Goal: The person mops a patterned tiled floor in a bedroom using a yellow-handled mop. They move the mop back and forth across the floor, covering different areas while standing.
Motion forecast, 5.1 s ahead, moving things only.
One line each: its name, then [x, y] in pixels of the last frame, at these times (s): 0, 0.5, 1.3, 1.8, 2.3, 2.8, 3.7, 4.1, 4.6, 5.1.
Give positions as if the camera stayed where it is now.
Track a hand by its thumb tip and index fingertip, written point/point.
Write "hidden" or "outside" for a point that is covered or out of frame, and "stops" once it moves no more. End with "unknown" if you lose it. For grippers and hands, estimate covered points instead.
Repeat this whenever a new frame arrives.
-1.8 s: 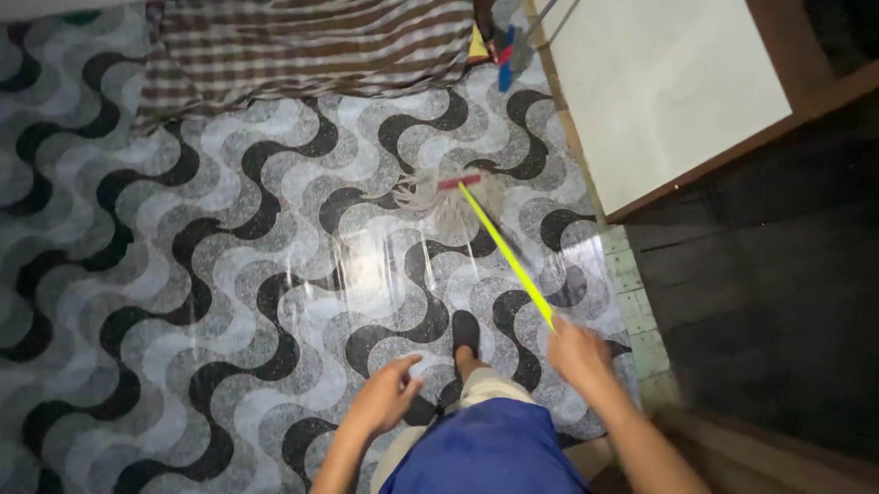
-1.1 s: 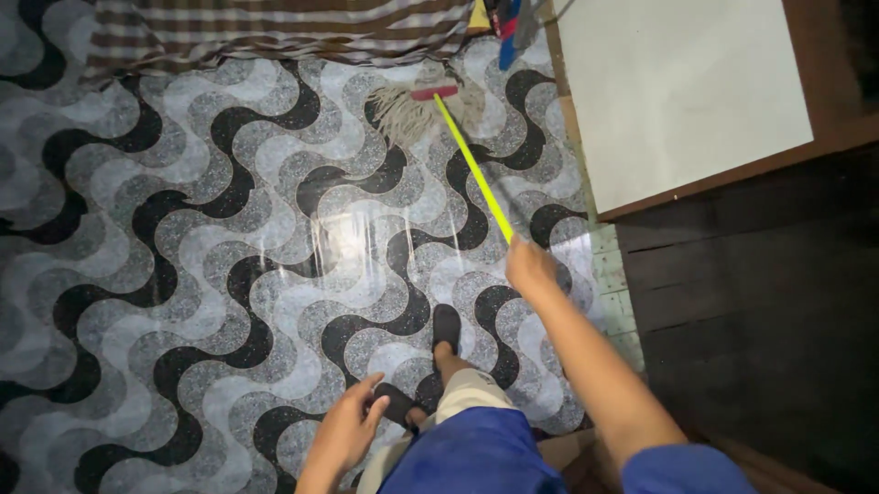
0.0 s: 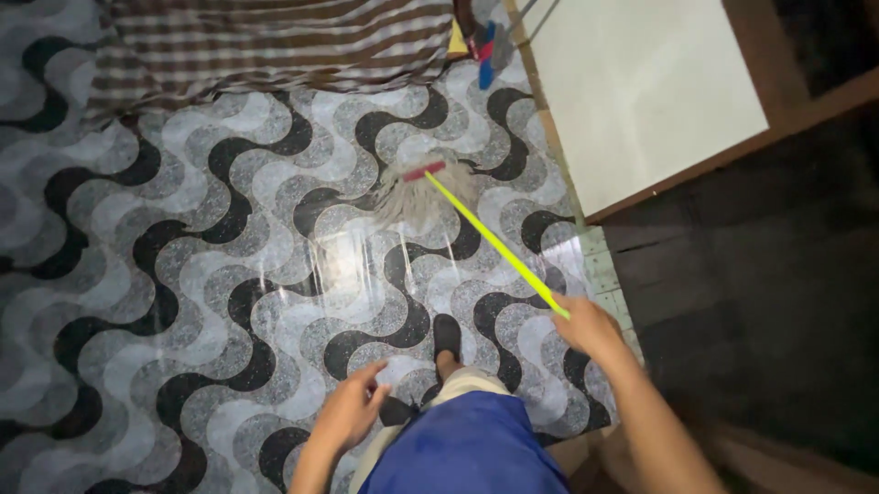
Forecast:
yellow-handled string mop: [486, 233] [425, 134] [410, 362] [334, 281] [278, 162] [298, 260] [216, 231] [228, 226] [279, 335] [225, 230]
left hand: [389, 385]/[388, 362] [382, 378]/[374, 360] [324, 457]/[327, 425] [285, 442]/[284, 412] [219, 416]/[217, 394] [188, 407]/[199, 377] [132, 376]/[129, 343] [130, 407]/[130, 375] [169, 412]/[180, 380] [138, 426]/[140, 395]
right hand: [554, 317]/[554, 293] [470, 196]/[470, 184] [490, 478]/[491, 442] [401, 362]/[401, 350] [332, 225]/[335, 220] [355, 356]/[365, 332] [274, 288]/[287, 282] [287, 296]/[298, 292] [345, 478]/[355, 446] [282, 304]/[294, 295]

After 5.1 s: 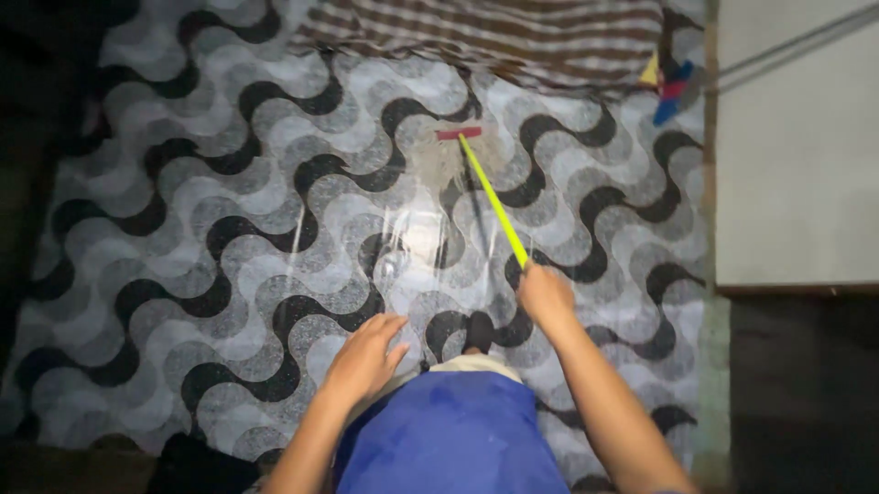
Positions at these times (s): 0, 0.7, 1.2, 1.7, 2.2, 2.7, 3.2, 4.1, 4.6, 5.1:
yellow-handled string mop: [492, 196] [481, 180] [493, 307] [461, 240] [434, 247] [396, 315] [394, 320] [403, 390] [411, 284] [407, 121]
left hand: [406, 346]/[405, 318] [387, 378]/[383, 352] [438, 351]/[445, 326] [403, 366]/[405, 339] [379, 397]/[376, 367] [404, 430]/[413, 399] [433, 399]/[423, 381] outside [392, 390]/[390, 382] [384, 198]/[386, 197]
right hand: [525, 280]/[528, 274] [520, 271]/[524, 267] [554, 457]/[557, 432] [499, 341]/[502, 324] [474, 351]/[479, 331] [435, 428]/[440, 384] [397, 449]/[404, 411] [523, 402]/[514, 377] [525, 363]/[524, 338] [546, 346]/[551, 329]

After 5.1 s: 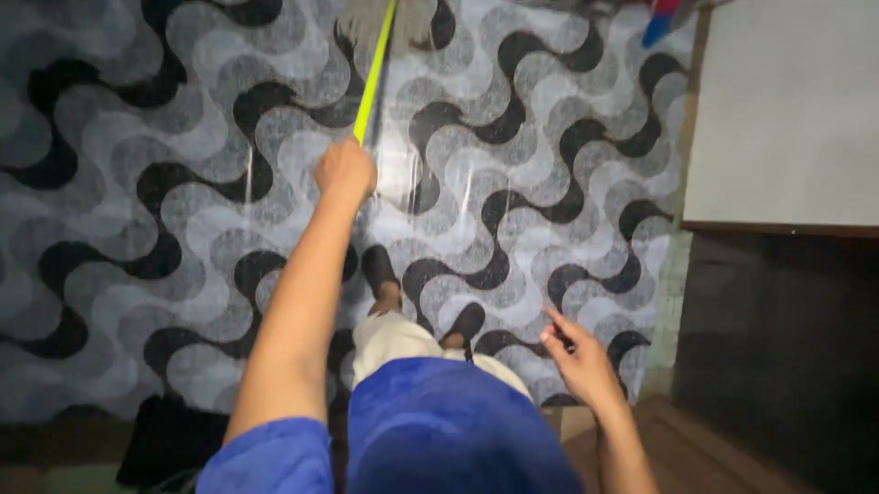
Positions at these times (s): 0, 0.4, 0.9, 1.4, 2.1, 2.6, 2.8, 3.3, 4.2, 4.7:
yellow-handled string mop: [378, 62] [366, 164] [362, 309] [327, 100] [316, 135] [307, 289] [298, 252] [262, 69] [214, 306] [194, 125]
left hand: [355, 162]/[356, 158] [337, 287]/[331, 267] [353, 477]/[340, 449] [319, 204]/[314, 194] [301, 255]/[292, 234] [284, 358]/[273, 335] [282, 343]/[269, 322] [245, 171]/[248, 165] [191, 478]/[181, 446] [184, 248]/[178, 229]
right hand: [544, 335]/[547, 312] [537, 334]/[534, 304] [524, 325]/[518, 295] [522, 304]/[523, 274] [508, 305]/[522, 262] [465, 314]/[470, 271] [466, 316]/[475, 271] [430, 271]/[442, 221] [383, 311]/[383, 266] [401, 306]/[412, 260]

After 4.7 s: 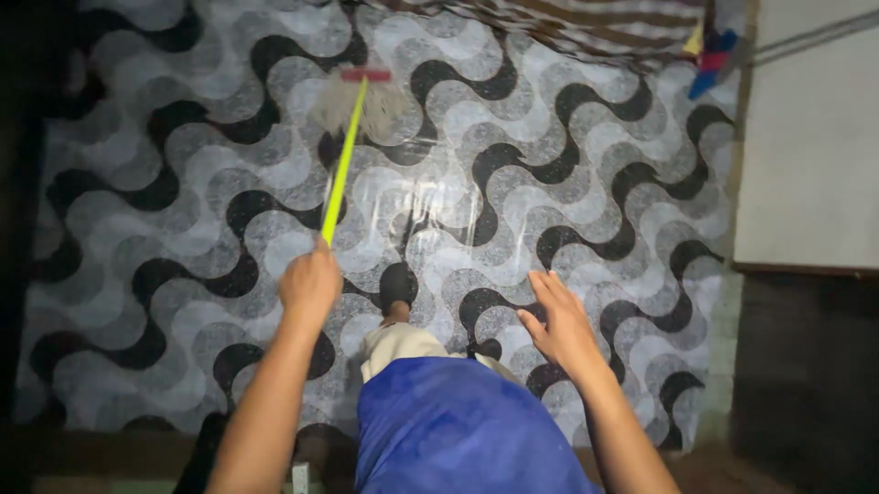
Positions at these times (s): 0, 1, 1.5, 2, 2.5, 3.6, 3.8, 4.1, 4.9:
yellow-handled string mop: [346, 154] [416, 261] [482, 305] [521, 128] [550, 122] [644, 291] [655, 239] [690, 132] [718, 208]
left hand: [326, 258]/[320, 242] [381, 394]/[369, 369] [452, 432]/[437, 404] [490, 215]/[479, 216] [522, 212]/[511, 203] [607, 399]/[586, 366] [616, 330]/[600, 305] [643, 212]/[629, 202] [684, 311]/[671, 286]
right hand: [521, 317]/[530, 275] [586, 374]/[597, 340] [627, 402]/[629, 366] [683, 395]/[692, 367] [692, 354]/[706, 325] [735, 453]/[739, 424] [750, 438]/[753, 412] [795, 404]/[797, 384] [802, 385]/[802, 357]

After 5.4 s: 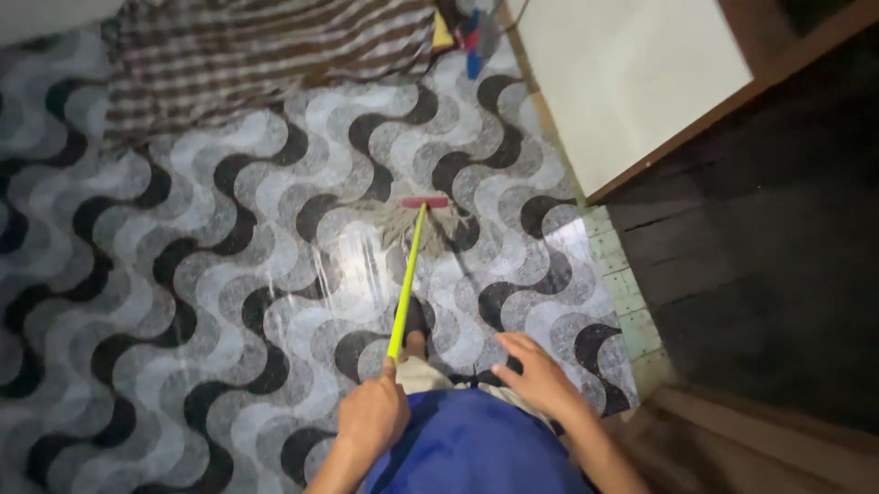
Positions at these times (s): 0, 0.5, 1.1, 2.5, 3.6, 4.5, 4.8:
yellow-handled string mop: [409, 274] [467, 264] [538, 318] [517, 220] [569, 120] [607, 103] [587, 90]
left hand: [392, 388]/[388, 363] [498, 340]/[488, 342] [472, 376]/[464, 369] [388, 236]/[389, 230] [479, 200]/[475, 191] [520, 201]/[511, 195] [509, 224]/[497, 217]
right hand: [496, 366]/[497, 336] [498, 338]/[487, 324] [617, 442]/[610, 412] [581, 327]/[584, 321] [629, 200]/[621, 204] [665, 182]/[662, 173] [634, 157]/[632, 152]

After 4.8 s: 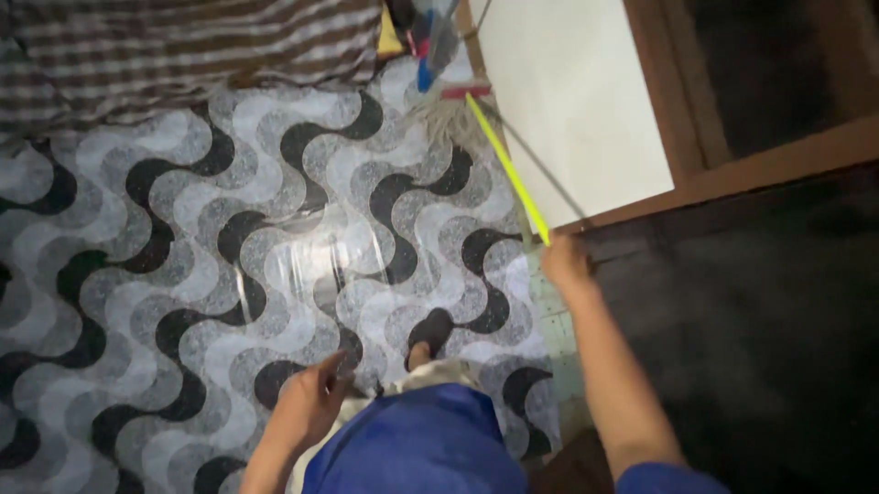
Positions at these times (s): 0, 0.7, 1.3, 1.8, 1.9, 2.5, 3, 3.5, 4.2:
yellow-handled string mop: [505, 163] [456, 375] [382, 272] [346, 181] [353, 213] [341, 438] [271, 295] [237, 215] [226, 444]
left hand: [350, 378]/[351, 353] [303, 487]/[309, 454] [260, 487]/[261, 452] [263, 477]/[260, 448] [256, 483]/[254, 450] outside/[225, 493] outside outside/[151, 485] outside
right hand: [546, 248]/[548, 238] outside [437, 360]/[442, 341] [392, 252]/[395, 241] [401, 292]/[406, 279] outside [325, 377]/[334, 356] [289, 294]/[296, 284] outside

